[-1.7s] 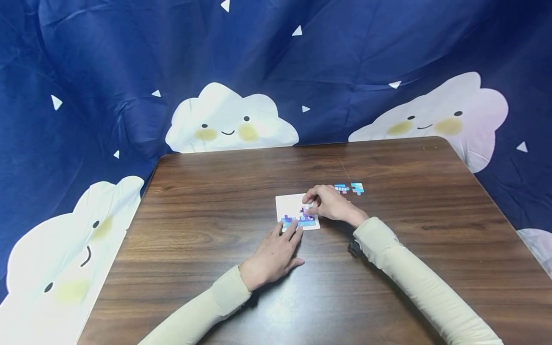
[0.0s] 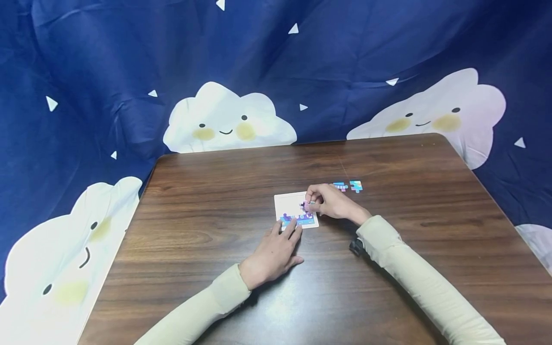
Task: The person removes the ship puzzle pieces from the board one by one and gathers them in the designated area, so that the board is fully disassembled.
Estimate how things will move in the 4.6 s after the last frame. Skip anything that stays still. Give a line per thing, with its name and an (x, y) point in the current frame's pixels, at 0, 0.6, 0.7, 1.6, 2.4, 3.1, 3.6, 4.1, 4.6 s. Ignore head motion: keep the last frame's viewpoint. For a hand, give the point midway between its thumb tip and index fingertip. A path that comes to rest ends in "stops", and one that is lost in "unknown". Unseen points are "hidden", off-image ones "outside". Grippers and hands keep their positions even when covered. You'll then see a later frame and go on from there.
pink-purple edge puzzle piece: (308, 207) (331, 195) (338, 193) (358, 200) stops
left hand: (309, 242) (308, 239) (307, 239) (308, 241) (312, 249) (313, 254) (314, 258) unknown
right hand: (314, 207) (336, 194) (341, 193) (364, 198) (365, 200) (333, 192) (308, 203) (298, 207) (293, 211)

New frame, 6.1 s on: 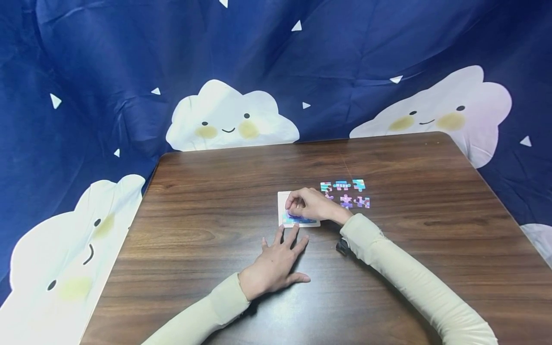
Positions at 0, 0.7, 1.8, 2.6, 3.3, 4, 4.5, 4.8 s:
blue-violet corner puzzle piece: (289, 218) (291, 212) (327, 216) stops
right hand: (295, 211) (298, 205) (333, 209) (336, 213) (326, 204) (307, 207) (305, 211) (305, 213)

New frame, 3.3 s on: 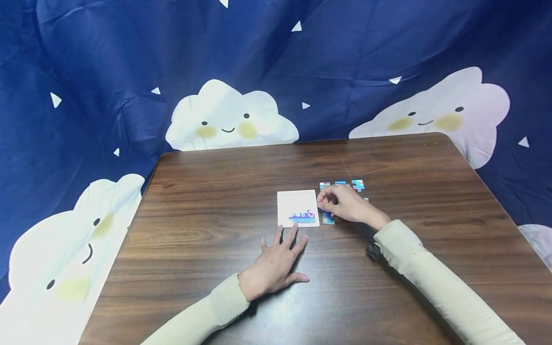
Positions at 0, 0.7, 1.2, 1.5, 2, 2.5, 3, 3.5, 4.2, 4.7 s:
blue ship-hull edge puzzle piece: (298, 218) (298, 218) (298, 218) (298, 218) (297, 218) (297, 217) (297, 216) (302, 213) (334, 214) (344, 217)
right hand: (326, 204) (306, 207) (305, 211) (304, 213) (305, 214) (305, 217) (305, 215) (311, 209) (343, 209) (353, 214)

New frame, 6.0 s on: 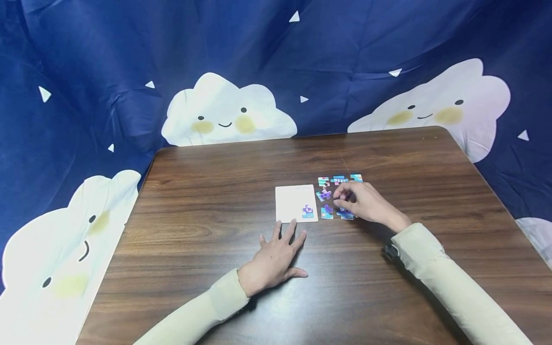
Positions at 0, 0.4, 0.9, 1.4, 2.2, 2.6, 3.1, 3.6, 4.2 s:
blue and pink corner puzzle piece: (308, 213) (308, 213) (308, 213) (308, 211) (307, 211) (304, 214) (309, 213) (334, 208) (360, 212)
right hand: (341, 201) (323, 199) (312, 204) (312, 209) (311, 210) (310, 208) (315, 206) (340, 203) (367, 204)

